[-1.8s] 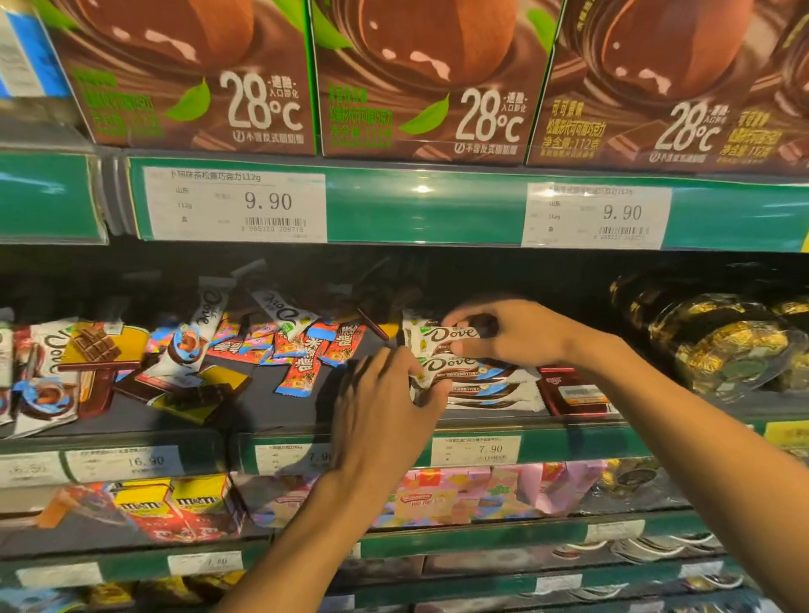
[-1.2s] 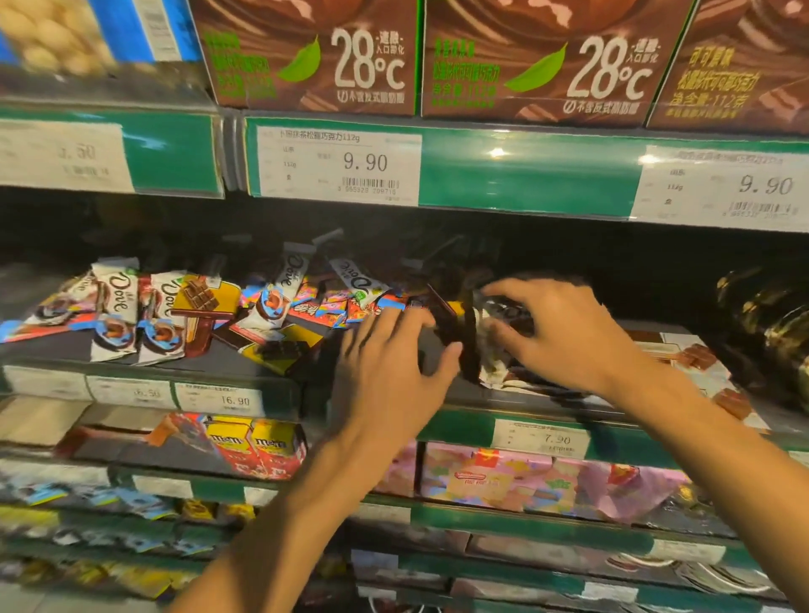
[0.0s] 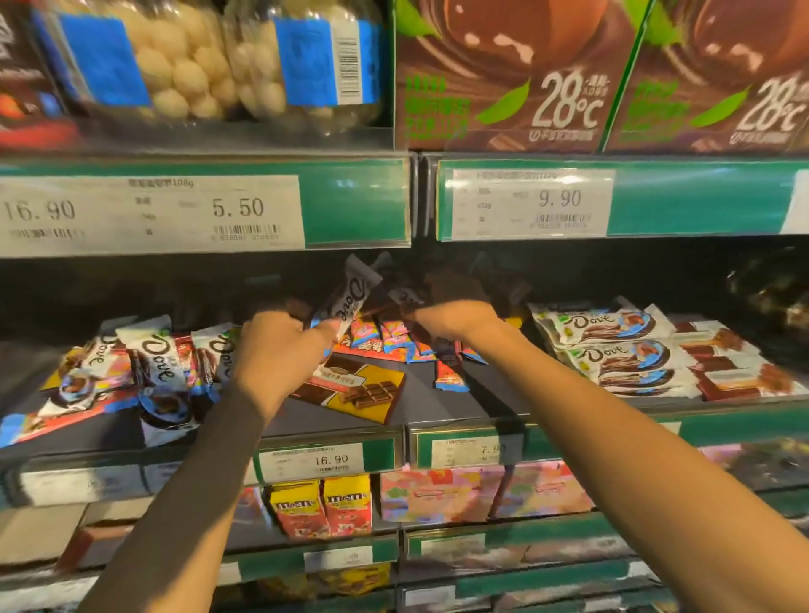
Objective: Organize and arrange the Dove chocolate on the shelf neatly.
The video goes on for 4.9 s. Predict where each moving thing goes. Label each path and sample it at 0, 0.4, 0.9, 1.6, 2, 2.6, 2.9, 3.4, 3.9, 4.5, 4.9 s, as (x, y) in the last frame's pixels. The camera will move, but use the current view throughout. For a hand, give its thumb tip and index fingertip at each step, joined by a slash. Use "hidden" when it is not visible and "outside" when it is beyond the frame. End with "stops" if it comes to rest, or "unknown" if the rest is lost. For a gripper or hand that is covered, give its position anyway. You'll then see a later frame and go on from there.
white Dove chocolate bar: (346, 303) (416, 331) (603, 346) (647, 345) (557, 333) (532, 320) (575, 308) (628, 310) (624, 338) (632, 341) (631, 341)
white Dove chocolate bar: (404, 294) (496, 294) (698, 309) (666, 301) (643, 280) (607, 277) (593, 272) (601, 286) (609, 300) stops
left hand: (335, 319)/(315, 343) (397, 334)/(393, 327) (569, 347)/(570, 343) (614, 330)/(612, 316) (529, 331)/(535, 321) (522, 327)/(520, 319) (560, 306)/(552, 307) (587, 333)/(571, 327) (598, 370)/(574, 339) (591, 359)/(573, 327) (590, 363)/(568, 316)
right hand: (405, 303)/(424, 315) (495, 291)/(490, 288) (692, 305)/(691, 277) (716, 291)/(705, 281) (689, 261)/(685, 255) (675, 280)/(649, 283) (637, 288)/(647, 298) (649, 309)/(633, 307) (646, 354)/(625, 331) (643, 353)/(615, 330) (647, 352)/(623, 319)

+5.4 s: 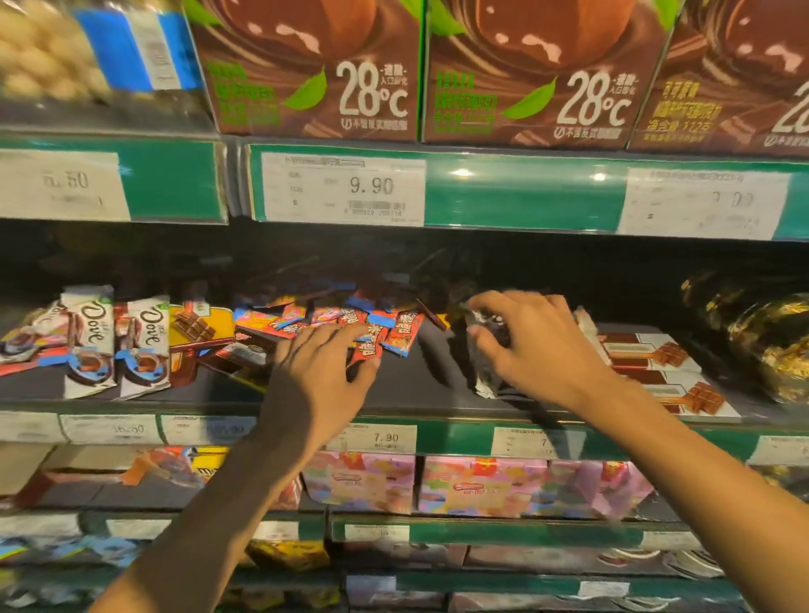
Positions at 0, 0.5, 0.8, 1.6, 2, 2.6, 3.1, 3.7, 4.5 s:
brown and yellow chocolate pack: (436, 316) (436, 316) (428, 303) (360, 339) (382, 328) (623, 324) (728, 370) outside outside
left hand: (374, 357)/(362, 332) (377, 357)/(362, 317) (374, 354)/(362, 314) (351, 319)/(351, 319) (357, 310)/(370, 311) (466, 318)/(470, 315) (635, 361)/(647, 346) (689, 406)/(650, 380) (685, 392)/(645, 376)
right hand: (472, 326)/(467, 302) (424, 323)/(430, 295) (422, 316)/(430, 300) (363, 336)/(364, 319) (398, 301)/(403, 303) (638, 289)/(629, 292) (720, 339)/(723, 335) outside outside

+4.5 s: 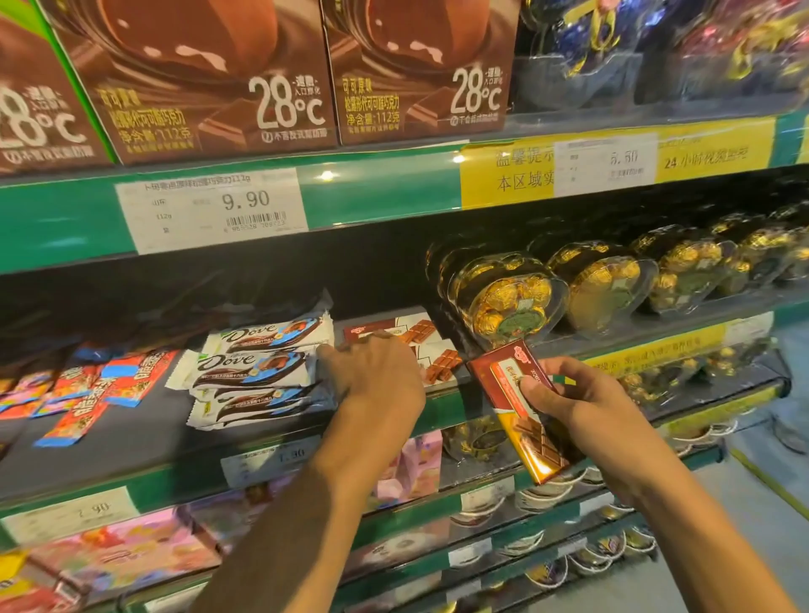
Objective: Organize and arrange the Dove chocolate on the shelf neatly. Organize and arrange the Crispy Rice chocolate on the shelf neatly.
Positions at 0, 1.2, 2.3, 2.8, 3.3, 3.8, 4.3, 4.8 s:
brown and yellow chocolate pack: (525, 411) (432, 379) (390, 376) (377, 377) stops
dark red and white chocolate pack: (423, 368) (390, 337) stops
left hand: (416, 368)/(386, 361) (371, 327)/(361, 319) (367, 331)/(375, 319) (266, 318)/(275, 308) (223, 369)/(216, 335) (42, 404)/(51, 385) outside outside
right hand: (519, 381)/(516, 377) (409, 425)/(442, 346) (407, 385)/(376, 370) (312, 383)/(313, 338) (279, 362)/(277, 342) (130, 401)/(124, 378) outside outside

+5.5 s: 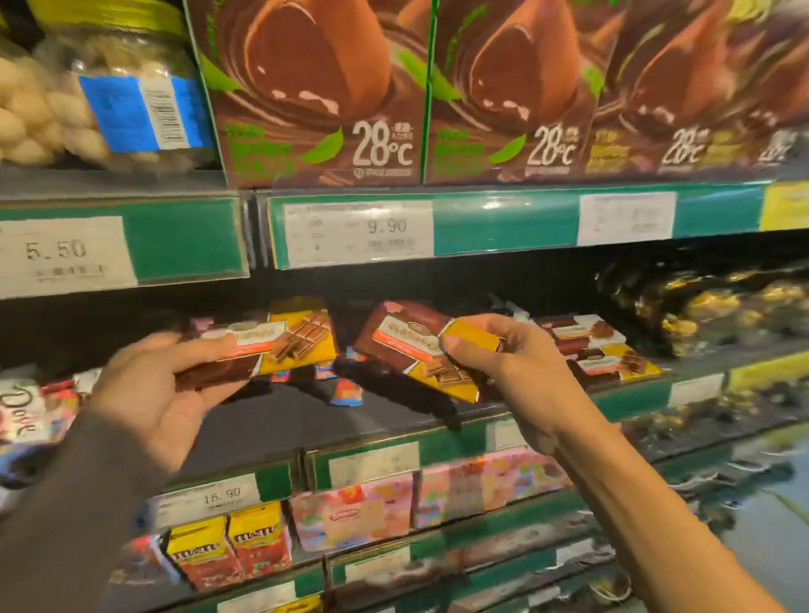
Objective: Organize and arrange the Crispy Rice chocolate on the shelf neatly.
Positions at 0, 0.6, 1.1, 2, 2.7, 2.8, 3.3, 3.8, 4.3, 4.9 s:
brown and yellow chocolate pack: (259, 345) (519, 346) (538, 358) (596, 374) (616, 362) (605, 362) (601, 359) (594, 352) stops
brown and yellow chocolate pack: (427, 350) (638, 361) (614, 360) (620, 368) stops
left hand: (229, 340)/(228, 326) (519, 343)/(511, 319) (548, 350)/(541, 327) (614, 363)/(587, 336) (620, 384)/(608, 349) (614, 394)/(602, 365) (604, 375)/(593, 360) (611, 372)/(596, 359) (596, 354)/(576, 341) (228, 425)/(226, 404)
right hand: (444, 341)/(442, 334) (665, 343)/(680, 337) (627, 374)/(634, 331) (669, 362)/(646, 344) (675, 349)/(678, 341) (673, 348)/(676, 344) (667, 359)/(667, 345) (665, 357)/(663, 348) (658, 352)/(659, 343) (340, 399)/(341, 379)

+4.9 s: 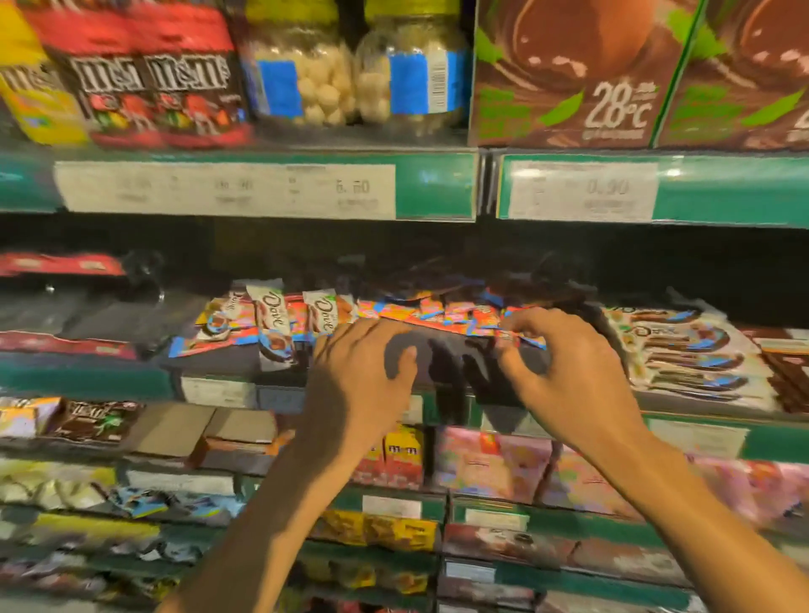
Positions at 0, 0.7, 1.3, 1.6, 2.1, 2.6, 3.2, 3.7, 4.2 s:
white Dove chocolate bar: (272, 325) (265, 323) (284, 309) (448, 325) (645, 304) (617, 301) (660, 298) (689, 310) (683, 311)
white Dove chocolate bar: (324, 319) (324, 319) (388, 316) (524, 325) (732, 303) (675, 311) (706, 304) (675, 298) hidden
left hand: (408, 347)/(406, 332) (287, 316)/(239, 319) (298, 308)/(288, 311) (445, 327)/(433, 324) (604, 291)/(599, 297) (579, 300)/(556, 285) (619, 294)/(594, 308) (662, 311)/(644, 321) (656, 310)/(628, 318)
right hand: (503, 348)/(505, 332) (308, 335)/(352, 316) (388, 340)/(404, 313) (519, 361)/(539, 325) (747, 330)/(746, 306) (687, 319)/(675, 294) (709, 316)/(696, 280) (708, 334)/(684, 310) (705, 325)/(681, 306)

